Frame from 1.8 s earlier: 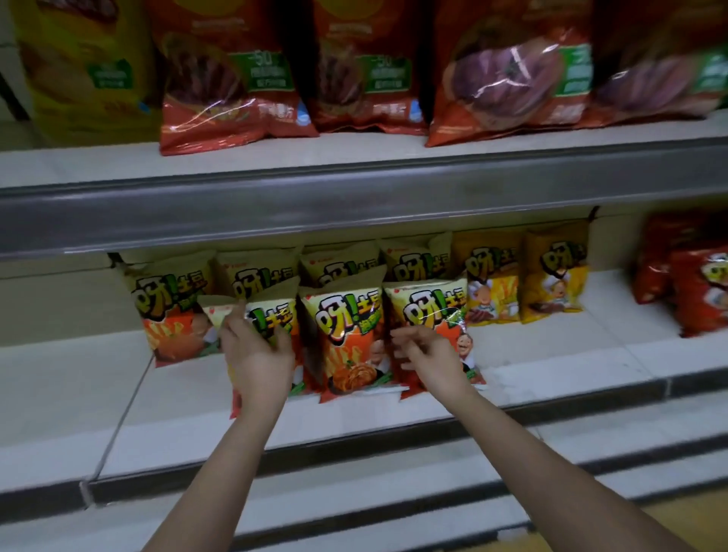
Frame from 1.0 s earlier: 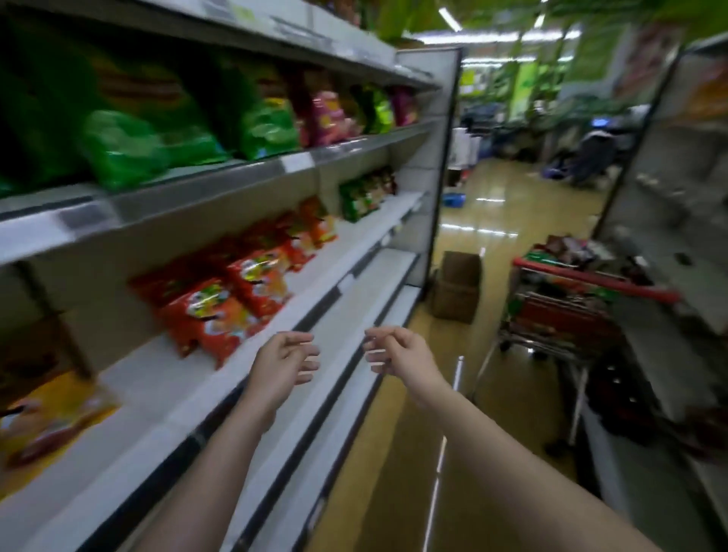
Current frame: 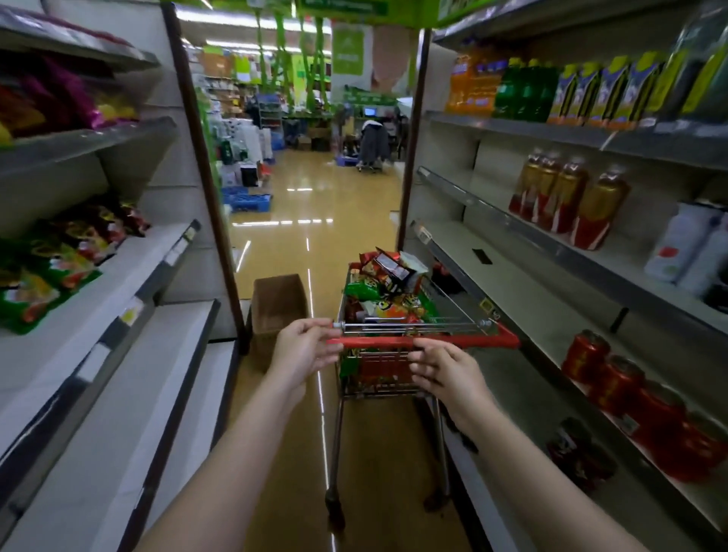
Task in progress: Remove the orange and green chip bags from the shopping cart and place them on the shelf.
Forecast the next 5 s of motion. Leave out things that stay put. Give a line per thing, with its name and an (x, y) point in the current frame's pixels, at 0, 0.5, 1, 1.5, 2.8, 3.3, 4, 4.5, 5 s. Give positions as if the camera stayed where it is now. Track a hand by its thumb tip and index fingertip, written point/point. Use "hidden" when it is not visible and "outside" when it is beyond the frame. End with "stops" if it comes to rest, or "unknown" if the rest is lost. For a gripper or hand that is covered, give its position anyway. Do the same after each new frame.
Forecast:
orange and white chip bag: (381, 310) (381, 310) (381, 310) (382, 311) (320, 264) (295, 251) (260, 303) (198, 393) (124, 389)
green chip bag: (364, 291) (364, 291) (364, 291) (364, 291) (371, 283) (346, 238) (310, 322) (249, 462) (181, 464)
left hand: (322, 328)/(331, 322) (332, 290)/(337, 288) (366, 272)/(368, 273) (357, 287)/(363, 285) (333, 261)/(314, 270) (309, 246)/(286, 261) unknown
right hand: (428, 351)/(415, 343) (423, 281)/(415, 278) (399, 285)/(398, 286) (391, 317)/(385, 301) (378, 279)/(385, 285) (359, 236)/(360, 235) unknown

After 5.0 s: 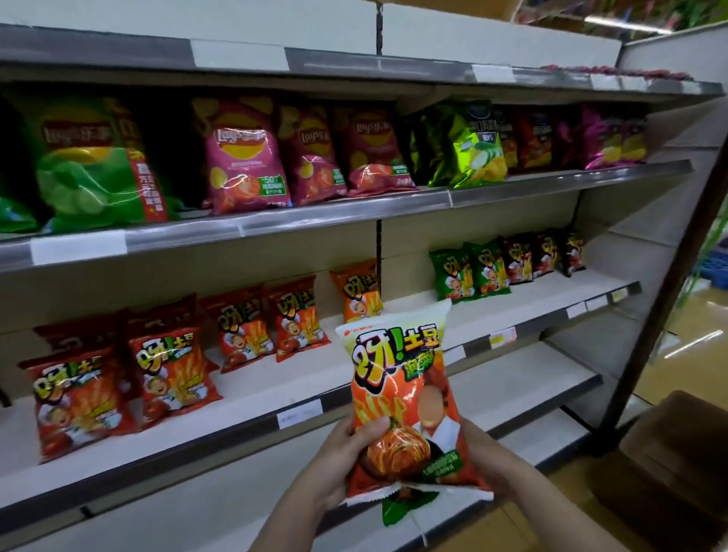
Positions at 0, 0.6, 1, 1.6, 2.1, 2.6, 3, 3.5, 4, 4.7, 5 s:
orange and white chip bag: (406, 407) (432, 292) (445, 279) (453, 279) (454, 273) (391, 310) (285, 409) (114, 479) outside outside outside
green chip bag: (407, 503) (492, 294) (502, 281) stops
left hand: (405, 446)/(394, 416) (441, 294)/(423, 303) (450, 278)/(432, 285) (452, 283)/(446, 286) (455, 279)/(445, 281) (397, 315)/(377, 324) (289, 420)/(274, 418) (102, 493)/(118, 487) outside outside outside
right hand: (416, 423)/(414, 427) (491, 288)/(509, 296) (503, 277)/(509, 280) (499, 284)/(512, 272) (476, 266)/(474, 270) (398, 298)/(395, 300) (295, 387)/(301, 377) (131, 447)/(157, 417) outside outside outside

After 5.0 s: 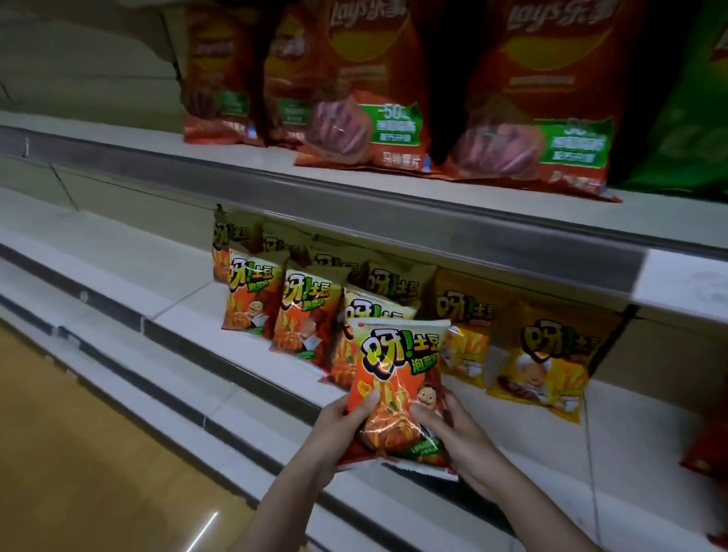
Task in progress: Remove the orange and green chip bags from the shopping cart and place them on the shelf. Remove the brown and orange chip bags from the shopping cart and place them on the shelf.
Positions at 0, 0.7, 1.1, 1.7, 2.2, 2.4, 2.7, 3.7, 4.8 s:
orange and white chip bag: (398, 395) (344, 331) (336, 354) (344, 356) (329, 354) (329, 354) hidden hidden hidden
left hand: (382, 396)/(382, 399) (331, 362)/(329, 338) (324, 383)/(329, 358) (337, 381)/(344, 361) (339, 299)/(338, 286) (491, 389)/(498, 389) outside unknown
right hand: (406, 406)/(414, 381) (340, 368)/(369, 338) (335, 392)/(361, 369) (346, 387)/(376, 365) (400, 401)/(421, 382) (521, 449)/(515, 433) outside unknown

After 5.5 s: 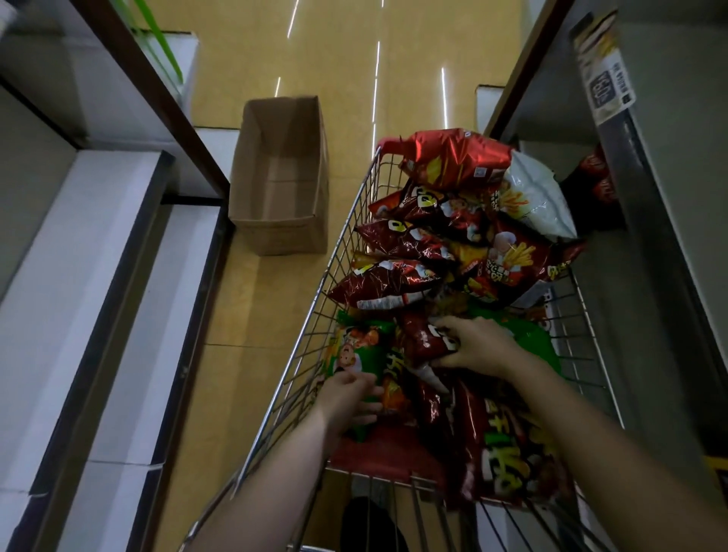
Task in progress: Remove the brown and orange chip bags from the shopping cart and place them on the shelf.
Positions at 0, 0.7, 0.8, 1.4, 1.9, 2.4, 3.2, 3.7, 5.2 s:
brown chip bag: (425, 344) (345, 289) (344, 285) (273, 293) outside hidden hidden outside outside
orange chip bag: (396, 385) (398, 369) (399, 371) (429, 324) (192, 367) hidden outside outside outside
left hand: (375, 378)/(378, 376) (366, 334)/(322, 269) (360, 333)/(321, 268) (295, 321)/(259, 272) outside unknown
right hand: (433, 361)/(432, 321) (399, 352)/(409, 331) (390, 361)/(412, 327) (425, 336)/(457, 286) (196, 237)/(273, 242) unknown

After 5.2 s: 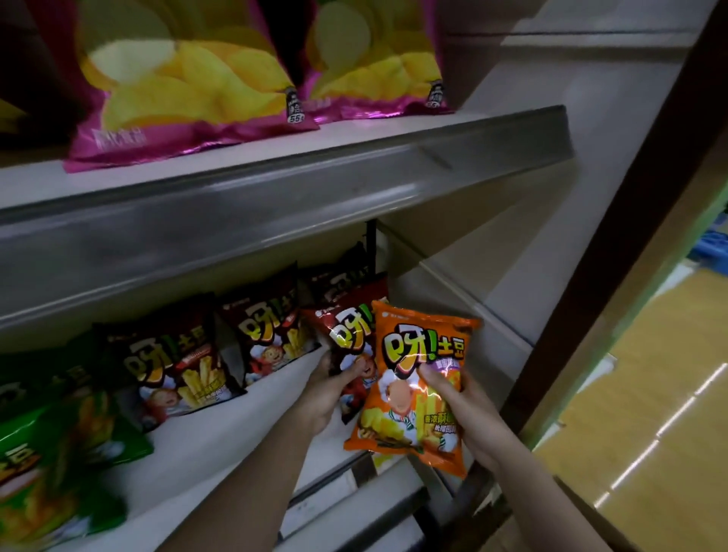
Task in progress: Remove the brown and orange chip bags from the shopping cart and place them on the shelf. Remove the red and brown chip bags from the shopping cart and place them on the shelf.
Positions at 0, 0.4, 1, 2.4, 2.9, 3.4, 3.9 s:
brown chip bag: (353, 341) (362, 325) (365, 339) hidden hidden hidden hidden
orange chip bag: (415, 385) (418, 382) (198, 428) outside outside outside outside
left hand: (368, 361)/(362, 342) (380, 344)/(364, 330) (200, 399)/(187, 391) outside outside unknown
right hand: (421, 372)/(423, 359) (423, 371)/(422, 357) (214, 397)/(227, 365) outside outside unknown

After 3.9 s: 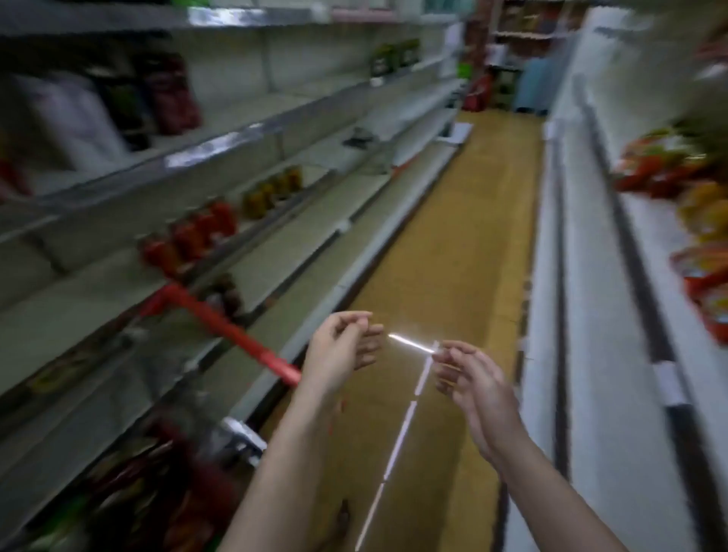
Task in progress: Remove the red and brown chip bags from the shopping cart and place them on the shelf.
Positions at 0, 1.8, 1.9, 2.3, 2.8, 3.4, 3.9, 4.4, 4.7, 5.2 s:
red tomato chip bag: hidden outside outside outside outside outside (64, 533) (344, 491) outside outside
brown chip bag: hidden hidden outside outside outside outside (216, 520) outside outside outside
left hand: (362, 321)/(371, 318) outside outside outside outside outside outside/(70, 539) (317, 546)/(333, 516) outside outside

